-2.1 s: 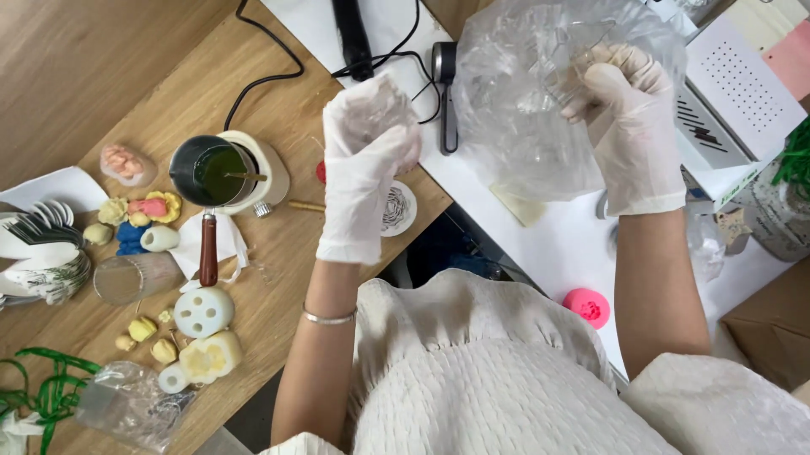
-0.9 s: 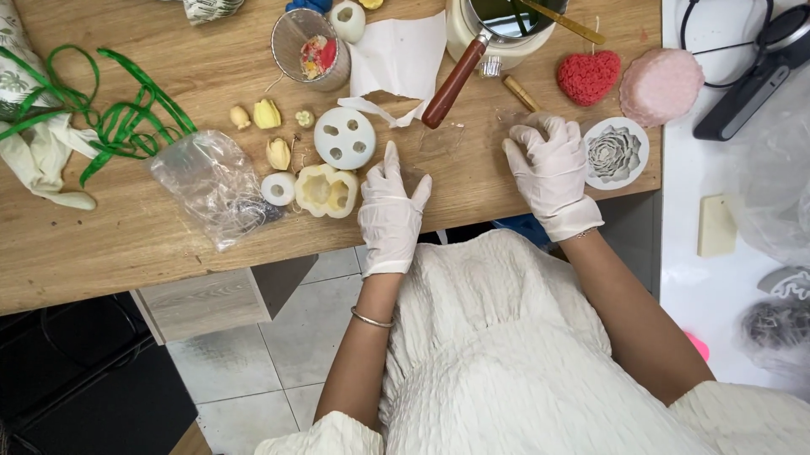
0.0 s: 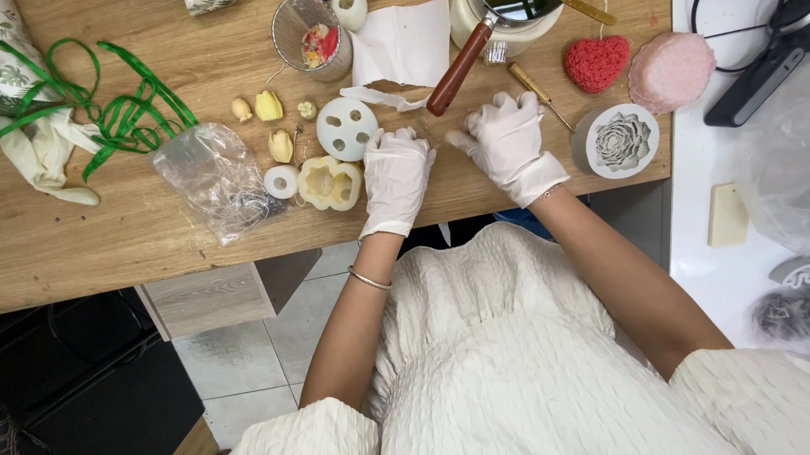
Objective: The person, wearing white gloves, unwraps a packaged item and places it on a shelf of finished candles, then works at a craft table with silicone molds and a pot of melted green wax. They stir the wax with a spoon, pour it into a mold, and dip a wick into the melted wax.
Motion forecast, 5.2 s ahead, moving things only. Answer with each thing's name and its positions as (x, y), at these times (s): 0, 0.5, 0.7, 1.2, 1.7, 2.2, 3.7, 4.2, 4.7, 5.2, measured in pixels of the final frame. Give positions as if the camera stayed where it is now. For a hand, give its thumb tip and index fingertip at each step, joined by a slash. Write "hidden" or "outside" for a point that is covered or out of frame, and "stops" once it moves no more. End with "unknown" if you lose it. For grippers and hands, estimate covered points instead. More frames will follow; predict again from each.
clear triangular plastic mold: (532, 114) (535, 114) (532, 118) (531, 123) hidden hidden (512, 110) stops
clear triangular plastic mold: (434, 130) (437, 128) (434, 130) (451, 135) (457, 132) (462, 131) (430, 129) stops
clear triangular plastic mold: hidden hidden hidden hidden hidden hidden (450, 176) (437, 184) (466, 175) (458, 168)
left hand: (430, 151)/(420, 154) (427, 149)/(423, 147) (421, 143)/(422, 135) (430, 157)/(421, 123) (442, 144)/(462, 108) (436, 146)/(459, 107) (418, 198)/(396, 149) (405, 197)/(400, 167) (417, 183)/(411, 161) (423, 198)/(412, 169)
right hand: (455, 136)/(476, 124) (458, 148)/(465, 103) (448, 152)/(460, 107) (517, 125)/(525, 93) (487, 148)/(484, 101) (488, 145)/(486, 97) (455, 192)/(456, 158) (429, 201)/(431, 169) (479, 180)/(471, 189) (460, 191)/(465, 151)

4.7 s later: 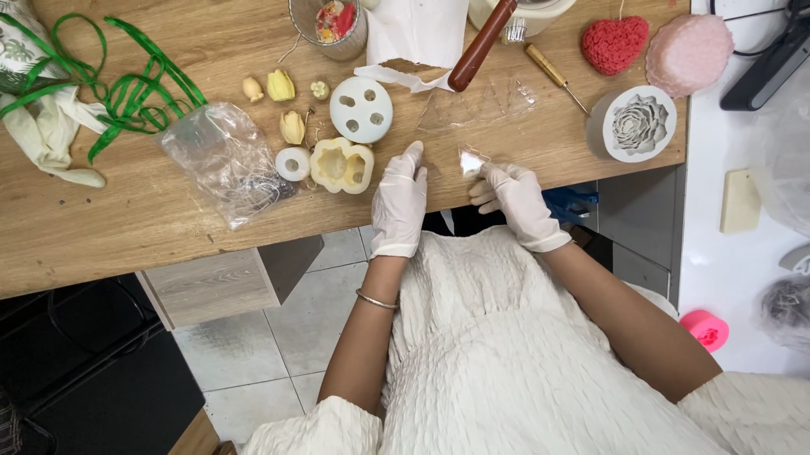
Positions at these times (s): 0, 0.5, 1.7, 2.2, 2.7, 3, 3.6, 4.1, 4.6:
clear triangular plastic mold: (432, 164) (432, 168) (430, 147) (438, 143) (434, 152) stops
clear triangular plastic mold: (472, 162) (465, 154) (463, 143) (467, 133) (460, 145) stops
left hand: (423, 170)/(416, 147) (428, 185)/(418, 155) (423, 139)/(412, 127) (431, 145)/(429, 115) (438, 150)/(421, 103) (507, 162)/(501, 118) outside outside outside
right hand: (485, 167)/(477, 176) (466, 178)/(471, 137) (470, 147)/(477, 149) (469, 144)/(476, 146) (476, 153)/(491, 145) outside outside outside outside

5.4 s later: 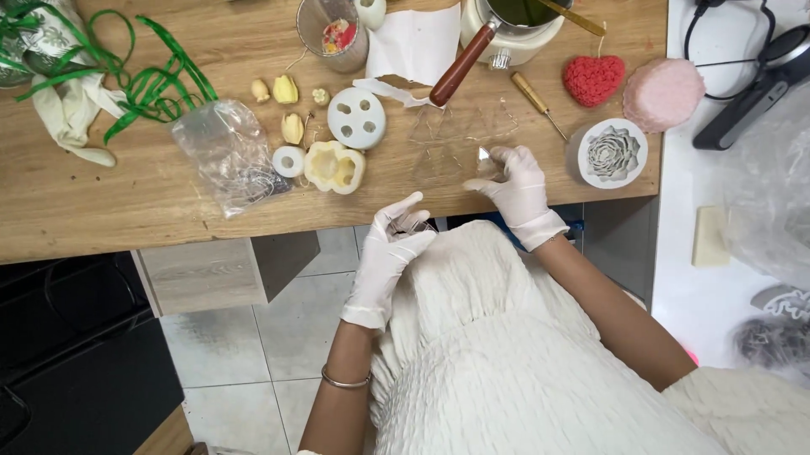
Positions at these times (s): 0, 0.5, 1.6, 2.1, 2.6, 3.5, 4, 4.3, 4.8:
metal pot with wooden handle: (519, 5) (519, 5) (519, 5) (519, 5) (519, 5) (519, 5) (519, 5) outside outside
long gold spoon: (566, 14) (566, 14) (566, 14) (566, 14) (566, 14) (566, 14) (566, 14) outside outside
clear triangular plastic mold: (487, 161) (503, 169) (489, 156) stops
clear triangular plastic mold: (413, 225) (416, 212) (430, 214) (470, 194) (543, 147) (536, 151) (523, 147) stops
left hand: (432, 237)/(414, 197) (437, 227)/(425, 193) (449, 234)/(439, 192) (477, 205)/(458, 170) (459, 212)/(450, 171) (386, 201)/(387, 179) (416, 128)/(399, 102) (501, 37)/(482, 55) (506, 44)/(507, 84)
right hand: (468, 185)/(492, 154) (513, 161)/(512, 161) (497, 157)/(505, 165) (494, 192)/(489, 183) (540, 145)/(544, 136) (541, 150)/(544, 142) (564, 102)/(617, 62) outside outside

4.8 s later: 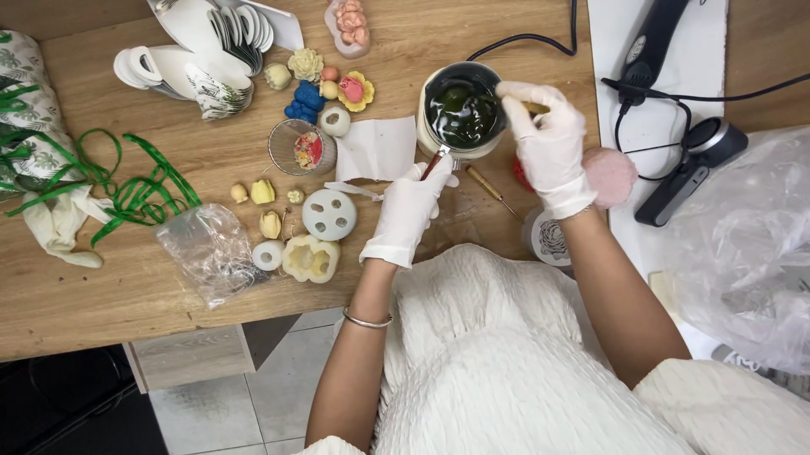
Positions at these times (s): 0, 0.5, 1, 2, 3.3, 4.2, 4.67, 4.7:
metal pot with wooden handle: (464, 107) (465, 106) (460, 102) (436, 134) (409, 168) stops
long gold spoon: (506, 104) (508, 128) (545, 103) (516, 157) (479, 195) (492, 192) (457, 195) (457, 192)
left hand: (448, 159)/(453, 186) (450, 160)/(452, 186) (447, 161)/(449, 188) (425, 211)/(418, 221) (403, 244)/(402, 247) stops
right hand: (504, 110)/(499, 100) (515, 113)/(507, 110) (556, 111)/(543, 94) (557, 148)/(534, 146) (536, 185)/(512, 176) (550, 175)/(518, 178) (486, 202)/(478, 185) (488, 197)/(478, 180)

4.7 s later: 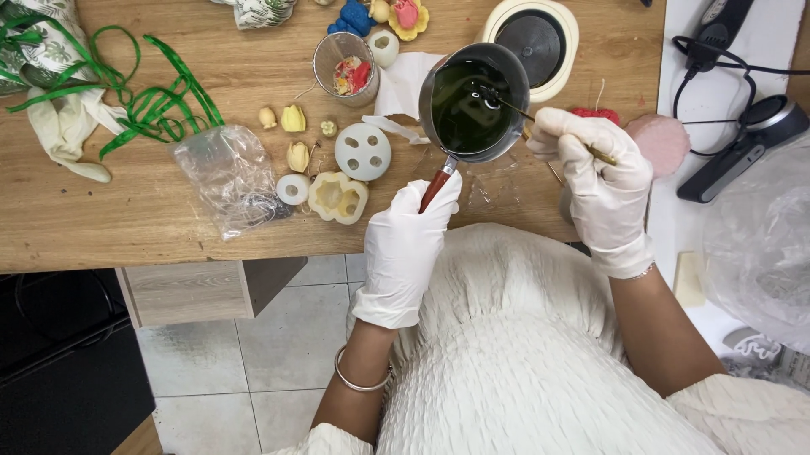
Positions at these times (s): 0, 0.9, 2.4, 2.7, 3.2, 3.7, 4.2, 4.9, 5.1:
metal pot with wooden handle: (475, 102) (478, 111) (484, 117) (489, 117) (488, 112) (480, 112) stops
long gold spoon: (542, 126) (595, 126) (577, 132) (584, 130) (545, 129) (550, 128) (549, 127) (558, 141) (556, 141)
left hand: (457, 188)/(447, 194) (460, 189)/(456, 201) (465, 195)/(458, 203) (468, 194)/(465, 205) (466, 192)/(463, 205) (461, 191)/(458, 206) (459, 192)/(456, 214) (460, 196)/(449, 202) (460, 197)/(447, 202)
right hand: (561, 145)/(549, 126) (655, 131)/(615, 127) (632, 134)/(594, 133) (642, 131)/(603, 129) (570, 165)/(563, 144) (577, 169)/(575, 149) (575, 171)/(572, 152) (608, 137)/(575, 131) (605, 137)/(574, 131)

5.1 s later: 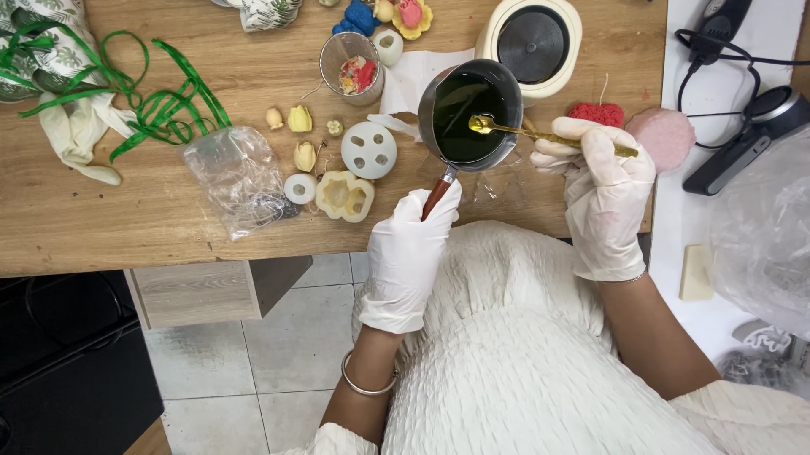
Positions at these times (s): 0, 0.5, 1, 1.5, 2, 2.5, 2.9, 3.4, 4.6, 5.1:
metal pot with wooden handle: (470, 115) (469, 117) (466, 118) (451, 121) (378, 121) (359, 123) (381, 125) (401, 125) (357, 127) (385, 128)
long gold spoon: (551, 138) (547, 137) (543, 140) (534, 139) (514, 145) (468, 160) (498, 151) (480, 133) (461, 160) (493, 137)
left hand: (456, 196)/(444, 201) (454, 196)/(442, 205) (452, 198)/(439, 205) (439, 196)/(432, 207) (378, 186)/(386, 209) (361, 188)/(371, 209) (381, 188)/(386, 205) (398, 191)/(395, 204) (361, 187)/(369, 208) (385, 190)/(387, 208)
right hand: (598, 133)/(568, 128) (599, 133)/(565, 128) (590, 133)/(558, 131) (587, 134)/(552, 130) (561, 138)/(531, 134) (488, 164)/(479, 157) (516, 154)/(500, 147) (510, 127)/(489, 123) (478, 169)/(469, 158) (528, 131)/(506, 125)

